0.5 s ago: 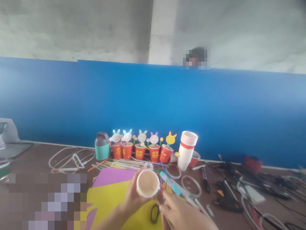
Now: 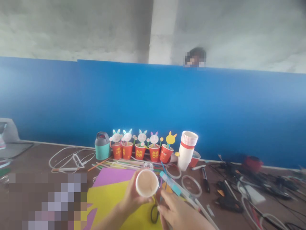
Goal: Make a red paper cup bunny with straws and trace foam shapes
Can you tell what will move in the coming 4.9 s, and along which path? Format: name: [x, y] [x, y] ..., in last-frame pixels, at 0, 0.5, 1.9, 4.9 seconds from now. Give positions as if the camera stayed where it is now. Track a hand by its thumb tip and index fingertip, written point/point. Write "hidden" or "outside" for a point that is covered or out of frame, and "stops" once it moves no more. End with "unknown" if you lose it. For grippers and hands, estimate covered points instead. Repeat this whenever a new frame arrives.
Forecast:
thin wooden stick: hidden hidden [147, 195] [152, 191]
left hand: [151, 204]/[145, 168] [151, 203]/[146, 168] [136, 175]/[143, 169] [143, 176]/[145, 166]

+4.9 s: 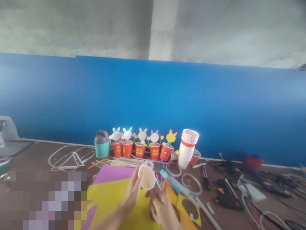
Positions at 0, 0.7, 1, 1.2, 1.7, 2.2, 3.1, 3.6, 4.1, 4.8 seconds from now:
red paper cup: [146, 178] [146, 175] [146, 175] [146, 175] [142, 171] [140, 172] [145, 175] [150, 184] stops
thin wooden stick: [153, 189] [153, 189] [154, 190] [153, 190] [158, 200] hidden hidden [188, 182] stops
black-handled scissors: [163, 203] [163, 203] [163, 203] [163, 203] [163, 203] [163, 203] [167, 182] [162, 200] [162, 201] [163, 203]
left hand: [143, 174]/[145, 165] [149, 183]/[143, 165] [150, 184]/[145, 165] [150, 182]/[145, 167] [144, 173]/[139, 162] [143, 173]/[140, 162] [149, 179]/[146, 167] [155, 195]/[153, 176] [156, 196]/[154, 178] [156, 194]/[154, 179]
right hand: [146, 189]/[146, 198] [149, 185]/[144, 192] [148, 187]/[144, 195] [150, 186]/[144, 196] [156, 202]/[153, 212] [182, 187]/[179, 192] [172, 181]/[166, 174] [169, 194]/[155, 186] [168, 195]/[155, 191] [169, 196]/[154, 188]

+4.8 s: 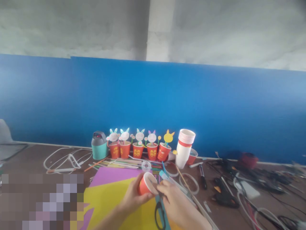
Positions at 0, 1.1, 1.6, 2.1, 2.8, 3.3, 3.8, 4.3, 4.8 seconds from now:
red paper cup: [147, 185] [146, 181] [142, 177] [137, 175] [139, 175] [143, 184] [145, 191] stops
thin wooden stick: [184, 181] [184, 181] [184, 181] [173, 173] [158, 201] [169, 175] [163, 183] stops
black-handled scissors: [160, 203] [163, 204] [162, 211] stops
left hand: [153, 195]/[151, 179] [152, 189]/[147, 174] [146, 181]/[142, 168] [139, 173]/[139, 168] [141, 177]/[139, 165] [141, 177]/[144, 171] [139, 181]/[151, 177] [140, 188]/[150, 182] [140, 191]/[150, 183]
right hand: [166, 195]/[151, 188] [170, 198]/[155, 189] [188, 187]/[180, 182] [181, 184]/[176, 188] [166, 213]/[157, 214] [177, 182]/[169, 182] [170, 181]/[169, 191] [169, 184]/[169, 196] [170, 186]/[172, 199]

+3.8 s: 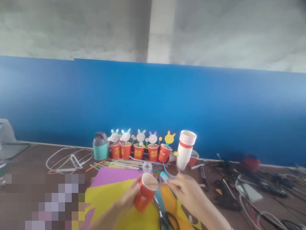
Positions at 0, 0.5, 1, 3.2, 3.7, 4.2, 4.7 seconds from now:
red paper cup: [146, 192] [147, 189] [148, 190] hidden [164, 217] [162, 216] [157, 196]
thin wooden stick: [164, 185] [163, 185] [163, 187] [155, 196] [164, 181] [177, 187] [167, 170]
left hand: [140, 182]/[151, 178] [141, 189]/[151, 183] [141, 191]/[151, 185] unknown
right hand: [171, 182]/[170, 192] [170, 186]/[170, 198] [171, 187]/[173, 200] [152, 194]/[157, 205] [162, 176]/[167, 189] [176, 165]/[176, 171] [164, 188]/[162, 181]

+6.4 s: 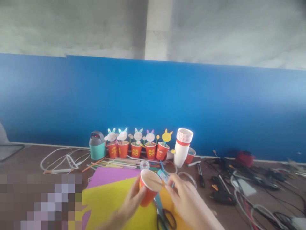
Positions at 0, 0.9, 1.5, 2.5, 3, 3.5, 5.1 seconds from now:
red paper cup: [150, 187] [153, 186] [157, 197] [163, 221] [157, 196] [153, 188] [133, 172]
thin wooden stick: [164, 185] [153, 180] [145, 179] [160, 175] [185, 155] [161, 164] [196, 203]
left hand: [145, 185]/[149, 171] [154, 194]/[153, 180] [160, 213]/[162, 192] outside/[177, 217] [153, 206]/[159, 184] [156, 205]/[148, 175] [131, 167]/[137, 167]
right hand: [169, 185]/[169, 190] [168, 187]/[163, 186] [167, 191]/[163, 200] [158, 176]/[160, 187] [173, 164]/[172, 173] [159, 178]/[160, 181] [168, 212]/[160, 199]

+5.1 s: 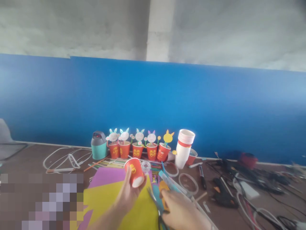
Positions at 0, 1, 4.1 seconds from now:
red paper cup: [134, 172] [128, 170] [130, 171]
black-handled scissors: [160, 210] [156, 202] [158, 212]
left hand: [132, 167]/[138, 168] [126, 165]/[130, 167] [130, 167]/[133, 168]
right hand: [170, 213]/[161, 200] [156, 204]/[146, 190] [195, 219]/[189, 218]

